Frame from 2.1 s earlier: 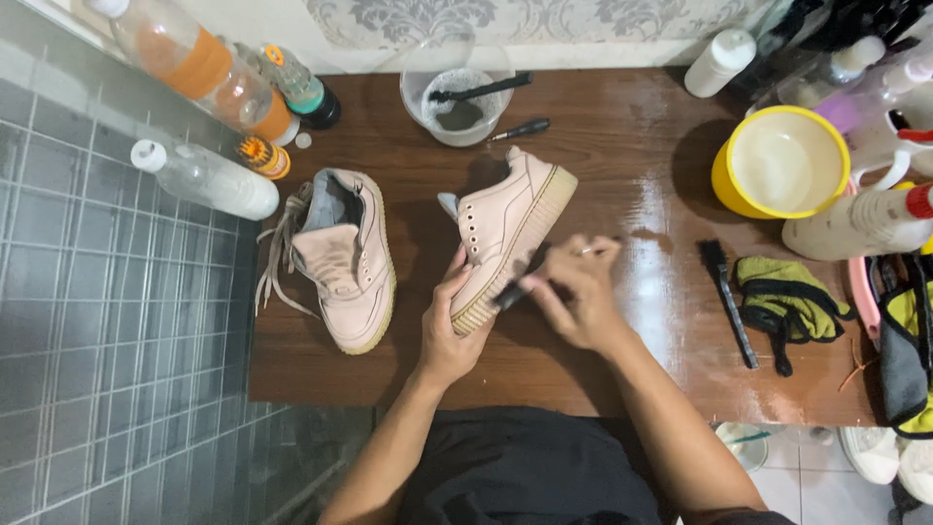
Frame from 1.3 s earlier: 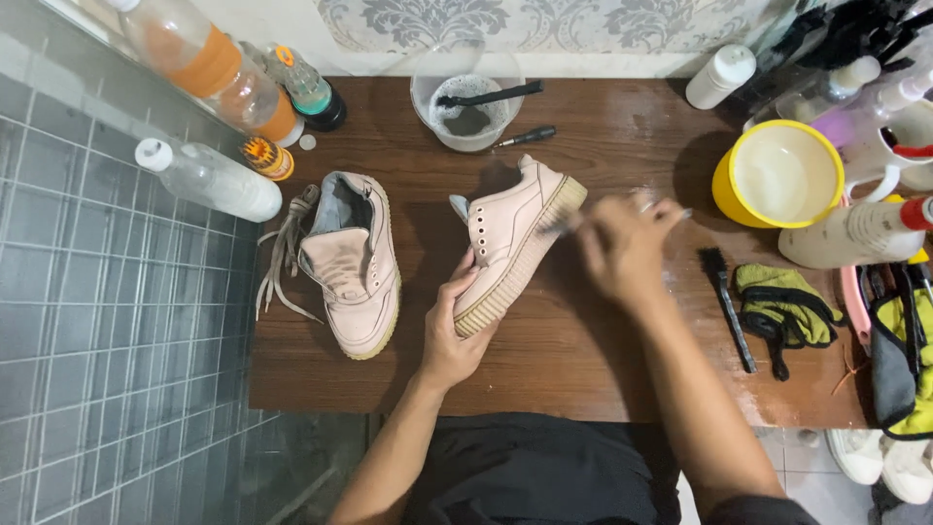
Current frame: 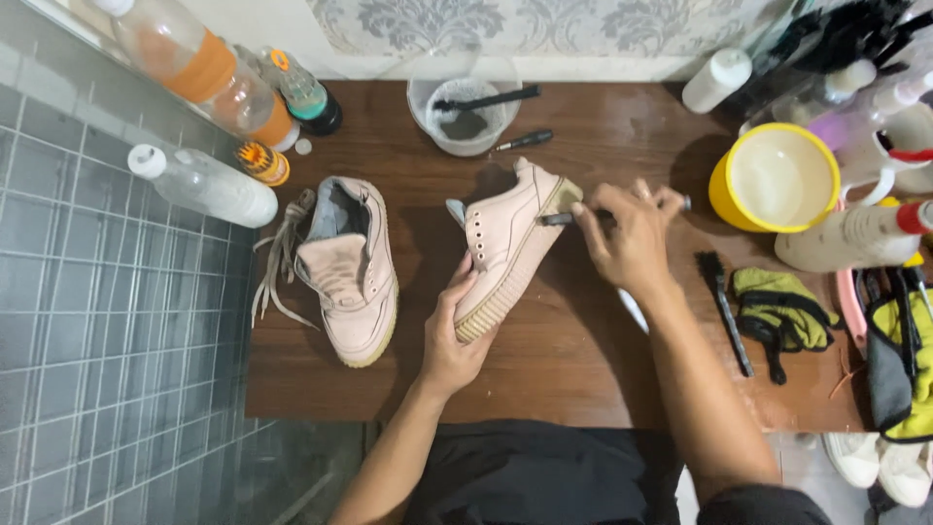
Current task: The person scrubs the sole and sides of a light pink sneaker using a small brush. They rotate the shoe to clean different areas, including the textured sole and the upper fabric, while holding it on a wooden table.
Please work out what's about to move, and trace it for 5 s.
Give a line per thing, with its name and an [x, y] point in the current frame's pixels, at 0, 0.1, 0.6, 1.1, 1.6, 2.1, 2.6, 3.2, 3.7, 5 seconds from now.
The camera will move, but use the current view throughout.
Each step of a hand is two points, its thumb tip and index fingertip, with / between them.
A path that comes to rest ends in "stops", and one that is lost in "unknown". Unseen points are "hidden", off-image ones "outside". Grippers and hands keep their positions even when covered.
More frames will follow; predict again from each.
light pink sneaker: [512, 245] [512, 242] [511, 245] [511, 240] [509, 240] [510, 242] [512, 242] [516, 244] [491, 278] [521, 294]
small black brush: [609, 213] [580, 241] [573, 258] [548, 293] [566, 265] [558, 281] [567, 265] [563, 284] [614, 289] [690, 330]
left hand: [501, 318]/[476, 277] [502, 315]/[478, 276] [499, 317]/[475, 278] [490, 319]/[473, 278] [497, 318]/[473, 278] [496, 317]/[474, 278] [500, 316]/[474, 277] [505, 319]/[484, 283] [539, 329]/[516, 305] [549, 333]/[569, 306]
right hand: [580, 213]/[588, 219] [549, 255]/[555, 258] [541, 269]/[553, 279] [511, 305]/[527, 319] [541, 279]/[544, 285] [522, 291]/[535, 300] [535, 269]/[550, 281] [526, 294]/[544, 309] [592, 252]/[606, 290] [636, 307]/[671, 366]

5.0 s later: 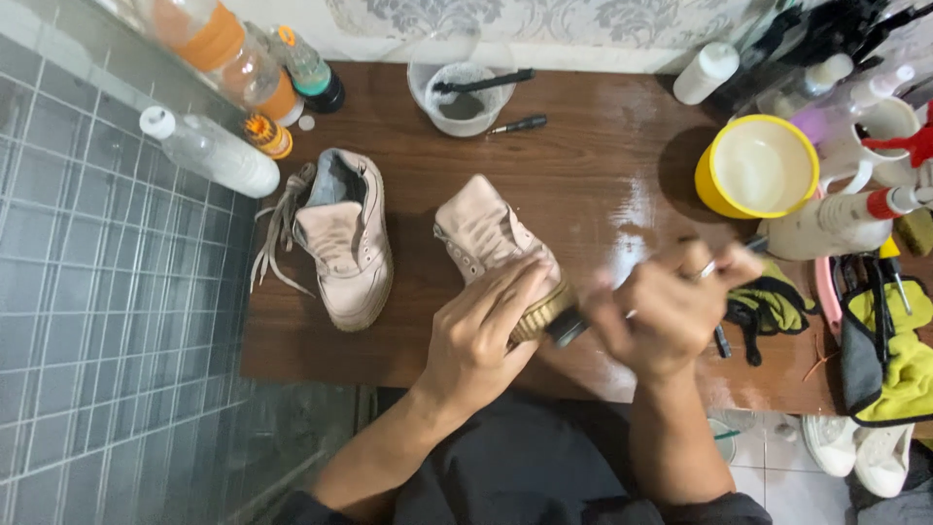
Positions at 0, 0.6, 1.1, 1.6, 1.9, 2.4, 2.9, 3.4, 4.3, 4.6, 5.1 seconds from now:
light pink sneaker: [500, 255] [470, 262] [473, 264] [472, 261] [495, 256] [495, 271] [517, 212] [517, 212] [520, 204] [517, 202] [517, 232]
small black brush: [653, 289] [646, 255] [623, 244] [610, 251] [615, 246] [637, 229] [585, 208] [622, 160] [528, 257] [550, 240] [584, 239]
left hand: [526, 294]/[542, 264] [558, 282]/[567, 228] [549, 278]/[556, 209] [549, 273]/[560, 203] [514, 297]/[513, 224] [471, 325]/[449, 262] [500, 273]/[472, 221] [501, 291]/[480, 220] [503, 301]/[484, 217] [503, 292]/[482, 217] [507, 302]/[496, 248]
right hand: [605, 268]/[636, 323] [616, 225]/[637, 262] [602, 229]/[613, 243] [584, 235]/[594, 256] [595, 228]/[604, 250] [606, 214]/[618, 234] [545, 209]/[555, 226] [585, 155]/[596, 168] [484, 264]/[494, 270] [512, 238]/[521, 245] [541, 229]/[548, 243]

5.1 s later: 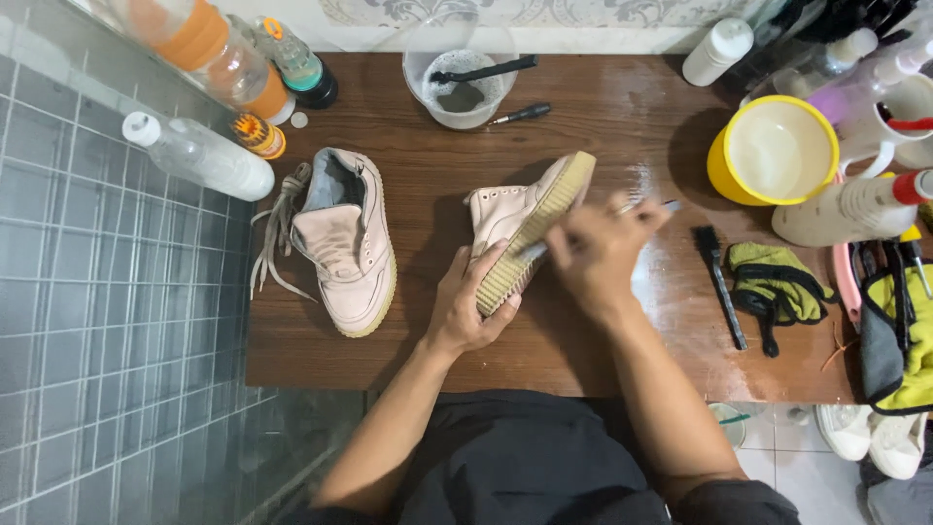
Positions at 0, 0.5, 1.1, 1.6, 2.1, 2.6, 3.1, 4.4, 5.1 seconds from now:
light pink sneaker: [528, 226] [528, 268] [545, 274] [538, 280] [530, 266] [521, 270] [507, 276] [489, 259] [442, 224]
small black brush: [598, 230] [581, 242] [542, 248] [570, 222] [581, 260] [624, 198] [557, 234] [651, 241] [515, 345]
left hand: [519, 299]/[506, 243] [441, 245]/[503, 243] [469, 247]/[516, 246] [458, 262]/[505, 259] [444, 284]/[493, 263] [425, 288]/[476, 266] [416, 289]/[460, 268] [402, 284]/[433, 257] [452, 289]/[424, 239]
right hand: [552, 221]/[560, 236] [531, 241]/[550, 260] [481, 276]/[519, 282] [521, 227]/[540, 239] [541, 253]/[553, 273] [608, 184]/[613, 203] [528, 224]/[537, 237] [646, 229]/[646, 246] [488, 345]/[462, 364]

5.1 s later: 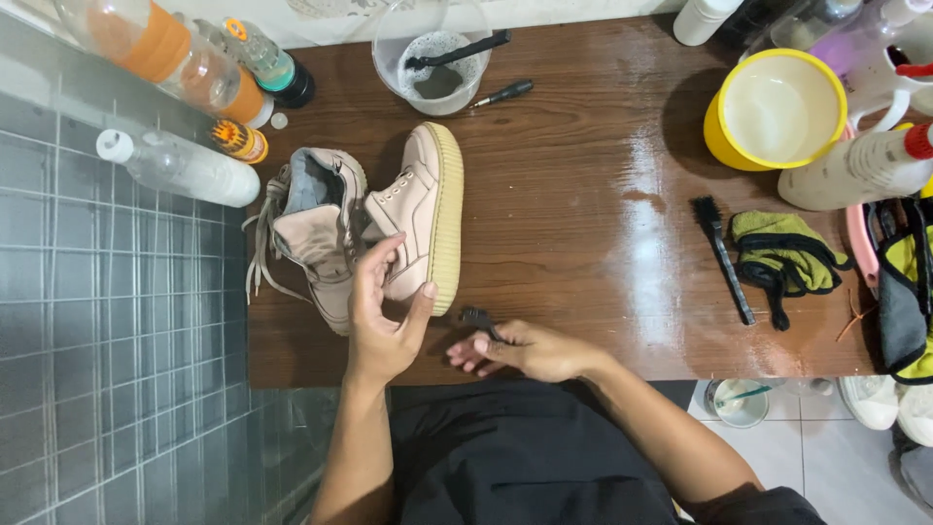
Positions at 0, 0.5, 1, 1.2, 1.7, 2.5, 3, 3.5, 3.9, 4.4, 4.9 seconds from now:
light pink sneaker: [423, 216] [439, 198] [440, 212] stops
light pink sneaker: [321, 236] [321, 236] [318, 228] [317, 234] [402, 279] [533, 297] [593, 195] [588, 226] [558, 238] [543, 243] [557, 234]
small black brush: [503, 335] [575, 287] [598, 273] [594, 283] [617, 273] [634, 277] [724, 297] [588, 324] [583, 323] [625, 242] [622, 211]
left hand: [429, 284]/[396, 235] [447, 291]/[465, 256] [371, 238]/[257, 211] [346, 234]/[247, 211] [336, 263]/[371, 230] [502, 263]/[550, 292] [442, 287]/[500, 214] [590, 368]/[547, 235] [548, 320]/[498, 235] [546, 319]/[497, 248] [543, 310]/[522, 245]
right hand: [474, 338]/[451, 357] [560, 271]/[516, 274] [601, 254]/[554, 275] [592, 265]/[553, 297] [605, 265]/[586, 258] [603, 297]/[620, 203] [624, 285]/[701, 246] [559, 341]/[602, 315] [555, 374]/[552, 326] [612, 251]/[599, 236] [584, 224]/[592, 216]

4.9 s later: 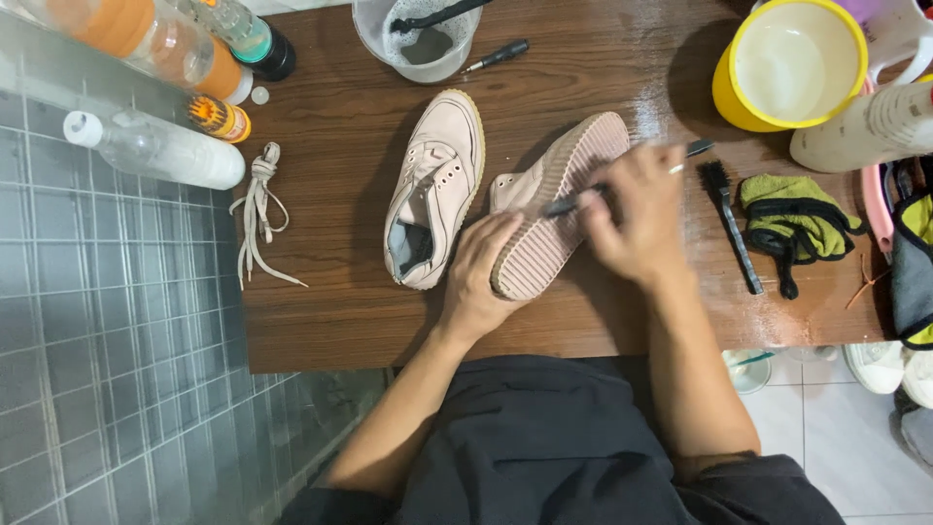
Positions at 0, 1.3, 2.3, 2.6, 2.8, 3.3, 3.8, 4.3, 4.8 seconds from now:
light pink sneaker: [555, 207] [558, 198] [553, 203] [555, 204] [554, 205] [539, 220] [528, 235] stops
small black brush: [624, 181] [576, 214] [586, 251] [595, 248] [670, 197] [612, 232] [678, 210] [625, 221] [687, 188]
left hand: [543, 286]/[519, 220] [541, 281]/[520, 219] [537, 282]/[514, 216] [532, 286]/[512, 218] [533, 288]/[514, 217] [513, 298]/[496, 222] [498, 310]/[484, 238] stops
right hand: [584, 195]/[592, 187] [532, 242]/[540, 236] [548, 279]/[548, 268] [554, 271]/[558, 263] [631, 205]/[638, 203] [569, 246]/[573, 242] [637, 216]/[645, 213] [586, 239]/[592, 237] [650, 193]/[656, 194]

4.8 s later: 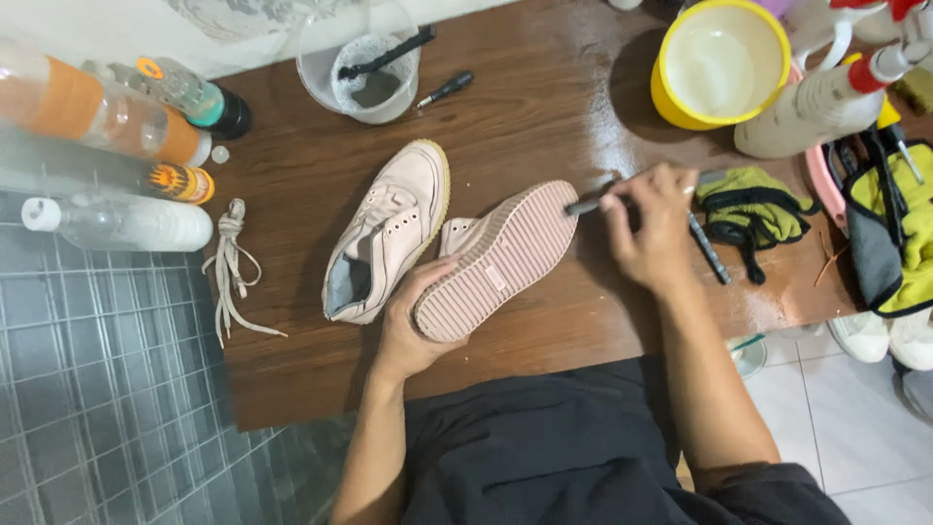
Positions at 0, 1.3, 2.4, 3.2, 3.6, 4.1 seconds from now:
small black brush: [641, 193] [565, 200] [625, 173] [614, 210] [599, 209] [562, 226]
right hand: [607, 202]/[614, 202] [527, 220]/[535, 220] [588, 179]/[594, 185] [580, 228]/[584, 230] [561, 224]/[566, 223] [522, 247]/[529, 248]

